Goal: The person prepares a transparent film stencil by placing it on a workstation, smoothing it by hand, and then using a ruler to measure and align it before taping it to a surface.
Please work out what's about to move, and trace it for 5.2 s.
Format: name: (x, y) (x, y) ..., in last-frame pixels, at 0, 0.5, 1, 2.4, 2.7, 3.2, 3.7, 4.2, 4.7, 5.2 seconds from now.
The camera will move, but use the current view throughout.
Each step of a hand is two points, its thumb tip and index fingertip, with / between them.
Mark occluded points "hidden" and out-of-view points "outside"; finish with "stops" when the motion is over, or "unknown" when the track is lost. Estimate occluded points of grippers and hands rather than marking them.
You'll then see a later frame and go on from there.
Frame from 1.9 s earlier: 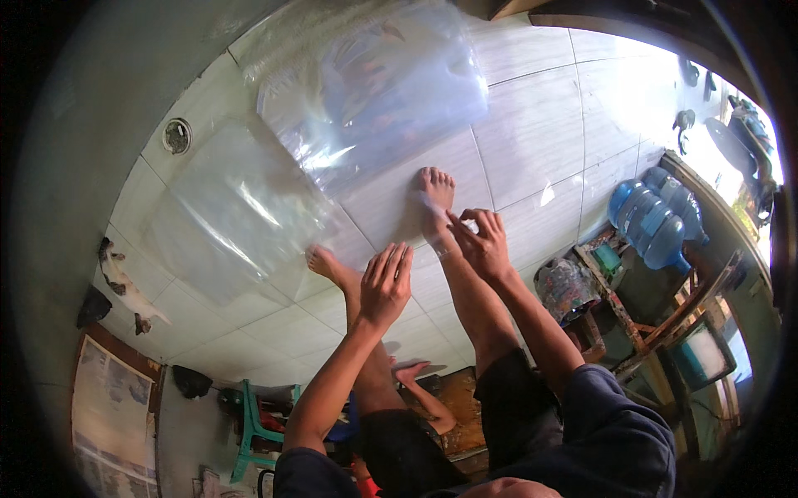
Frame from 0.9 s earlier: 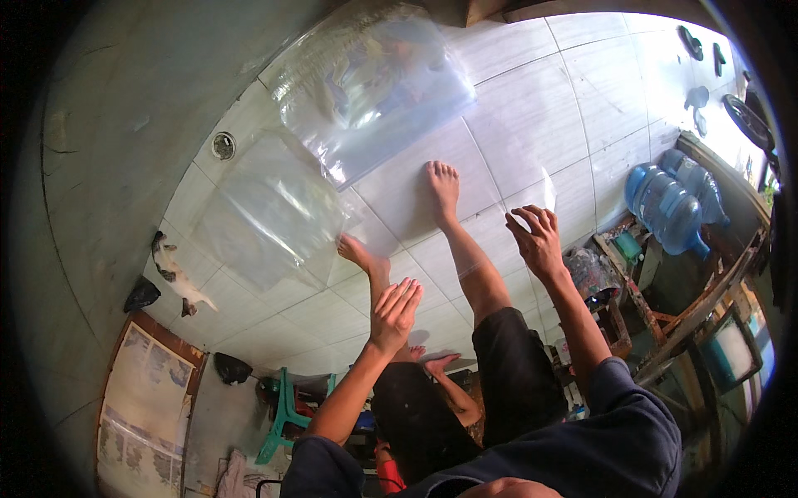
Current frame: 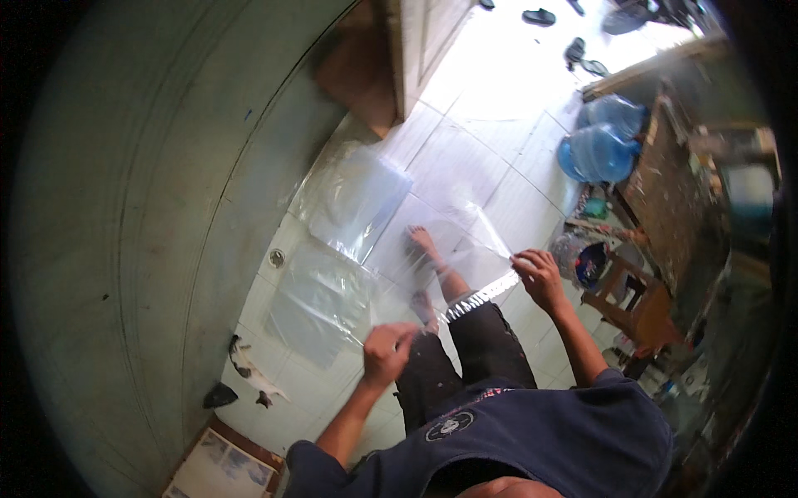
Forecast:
blank clear plastic sheet: (430, 271) (570, 290) (670, 267) (665, 242) (673, 239) (669, 242) (672, 251) (680, 251) stops
left hand: (411, 330)/(413, 323) (667, 225)/(651, 211) (738, 192)/(732, 181) (666, 226)/(667, 196) (680, 232)/(684, 202) (670, 235)/(675, 208) unknown
right hand: (519, 268)/(513, 259) (643, 325)/(643, 316) (686, 333)/(679, 326) (673, 287)/(674, 286) (678, 275)/(687, 268) (686, 270)/(693, 262) (686, 278)/(693, 269) (686, 276)/(694, 268) (686, 278)/(694, 269) (684, 283)/(694, 275)

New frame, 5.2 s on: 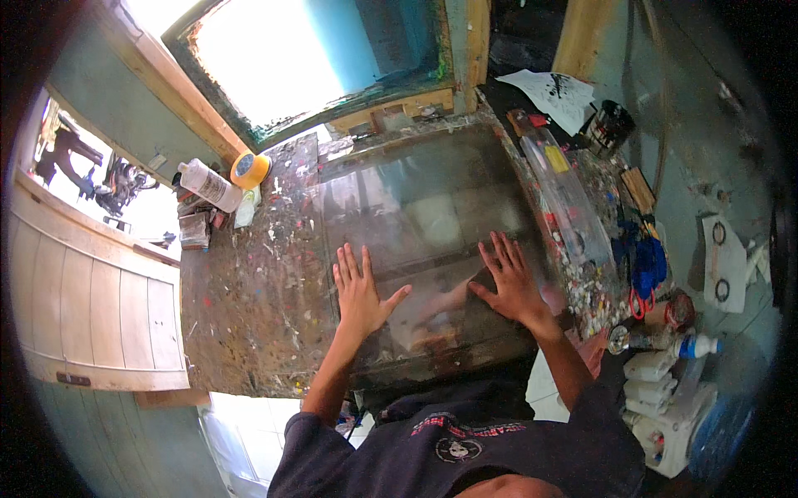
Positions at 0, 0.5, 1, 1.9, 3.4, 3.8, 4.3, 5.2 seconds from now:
transparent film with Champion logo: (567, 199) (567, 199) (567, 199) (567, 199) (567, 199) (561, 200) (514, 207) (446, 235)
left hand: (407, 288)/(362, 244) (412, 300)/(365, 259) (433, 316)/(391, 270) (449, 381)/(429, 331) (339, 310)/(306, 288) (326, 311)/(288, 294) (357, 283)/(319, 263) (437, 282)/(425, 245)
right hand: (472, 284)/(483, 240) (457, 230)/(469, 193) (477, 235)/(488, 198) (550, 383)/(541, 392) (515, 297)/(518, 266) (588, 243)/(600, 224) (572, 240)/(573, 232) (628, 255)/(636, 255)

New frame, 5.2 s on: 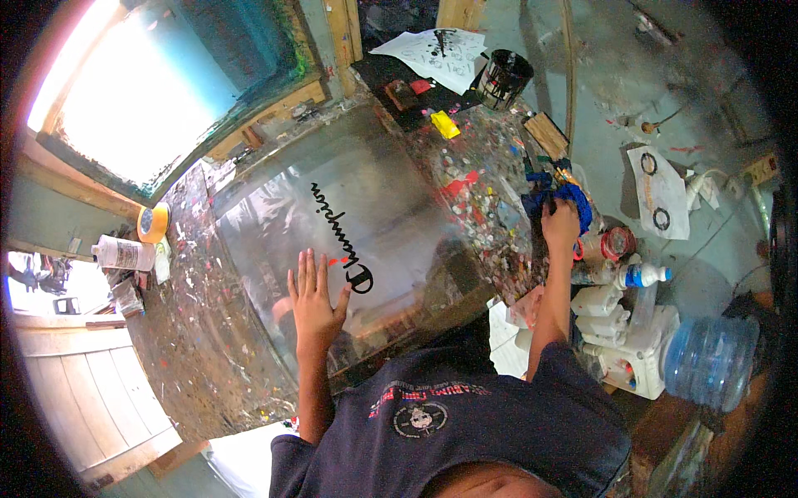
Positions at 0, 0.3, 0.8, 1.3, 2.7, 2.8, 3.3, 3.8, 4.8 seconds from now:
steel ruler: hidden (544, 224) (553, 154) (467, 220) hidden hidden (407, 189) (403, 202) (404, 200)
left hand: (346, 286)/(323, 254) (332, 292)/(306, 261) (333, 291)/(304, 262) (350, 301)/(311, 264) (421, 299)/(413, 259) (367, 293)/(345, 252) (351, 312)/(314, 269) (351, 322)/(312, 276) (348, 334)/(309, 288)
right hand: (547, 202)/(557, 200) (540, 196)/(547, 194) (559, 195)/(558, 193) (469, 237)/(476, 243) (359, 134)/(352, 125) (355, 140)/(352, 129) (426, 178)/(438, 168) (421, 182)/(427, 168) (432, 199)/(416, 180)

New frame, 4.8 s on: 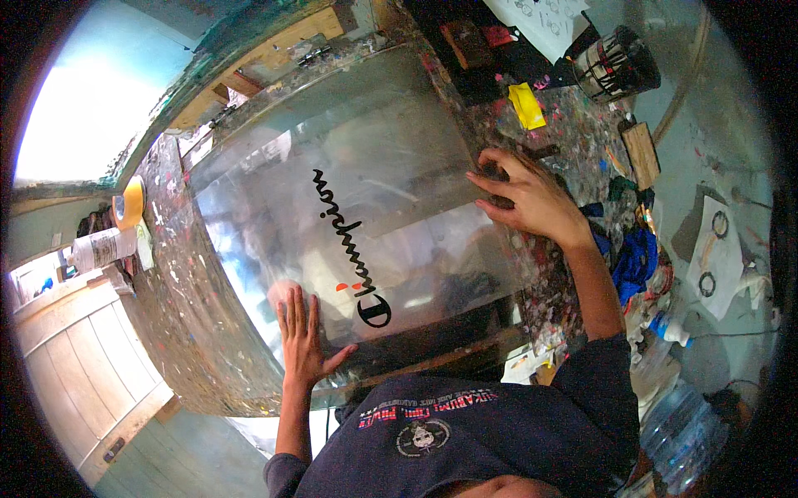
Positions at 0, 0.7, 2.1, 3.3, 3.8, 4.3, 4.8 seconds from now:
transparent film with Champion logo: (350, 245) (357, 246) (359, 243) (353, 246) (359, 245) (362, 235) (354, 229)
steel ruler: (449, 202) (482, 154) (448, 200) (444, 184) (505, 154) (527, 248) (455, 339)
left hand: (355, 345)/(312, 293) (313, 305)/(272, 263) (333, 305)/(302, 253) (323, 306)/(288, 253) (356, 298)/(331, 244) (262, 272)/(223, 249) (393, 129)/(376, 89)
right hand: (486, 207)/(471, 178) (525, 184)/(524, 154) (486, 199)/(482, 174) (494, 194)/(488, 159) (524, 190)/(530, 184) (535, 268)/(536, 275) (482, 340)/(483, 321)

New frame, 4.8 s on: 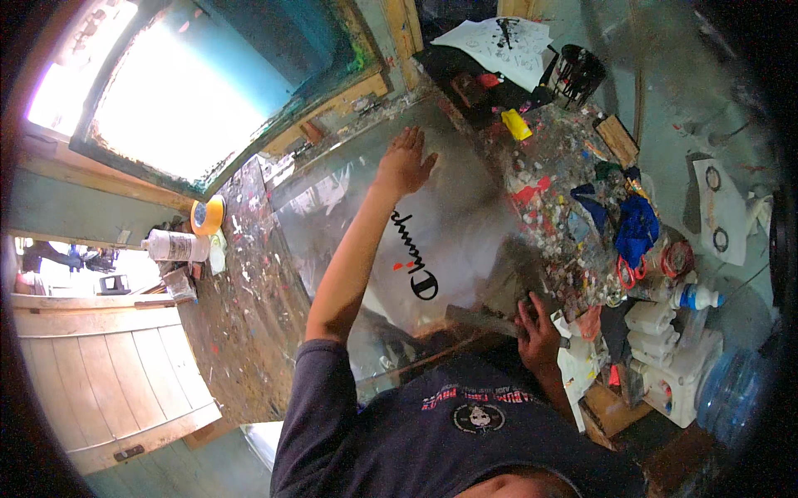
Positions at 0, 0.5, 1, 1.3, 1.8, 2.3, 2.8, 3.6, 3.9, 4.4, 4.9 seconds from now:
steel ruler: (499, 325) (509, 328) (478, 260) (478, 207) (479, 201) (481, 200) (477, 201) (469, 199) (502, 160) (498, 131) hidden
left hand: (433, 156)/(418, 130) (444, 151)/(425, 125) (437, 267)/(432, 275) (424, 240)/(398, 215) (394, 282)/(361, 255) (386, 297)/(355, 268) (381, 298)/(353, 269) (370, 302)/(358, 278) (411, 313)/(393, 283) (482, 334)/(477, 299) (516, 327)/(530, 296)
right hand: (523, 325)/(521, 304) (522, 330)/(524, 302) (528, 265)/(536, 243) (529, 185)/(546, 179) (514, 180)/(532, 171) (512, 179)/(526, 163) (509, 178)/(526, 163) (503, 178)/(521, 157) (522, 157)/(538, 147) (542, 141)/(559, 134) (434, 143)/(419, 129)

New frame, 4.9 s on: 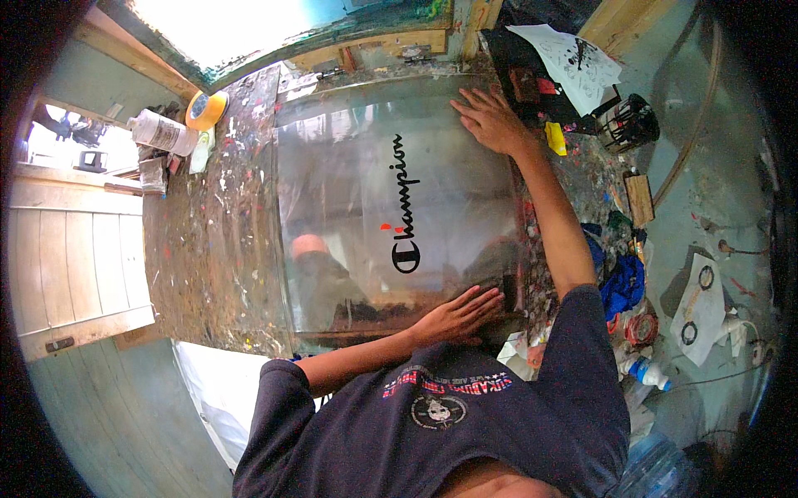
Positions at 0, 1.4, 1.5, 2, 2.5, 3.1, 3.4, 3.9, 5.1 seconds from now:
steel ruler: hidden hidden hidden (510, 128) (536, 147) (490, 193) (484, 191) stops
right hand: (462, 120)/(453, 100) (477, 122)/(469, 107) (478, 121)/(471, 107) (526, 133)/(524, 115) (579, 184)/(583, 179) (544, 185)/(553, 184) (538, 182)/(546, 178) stops

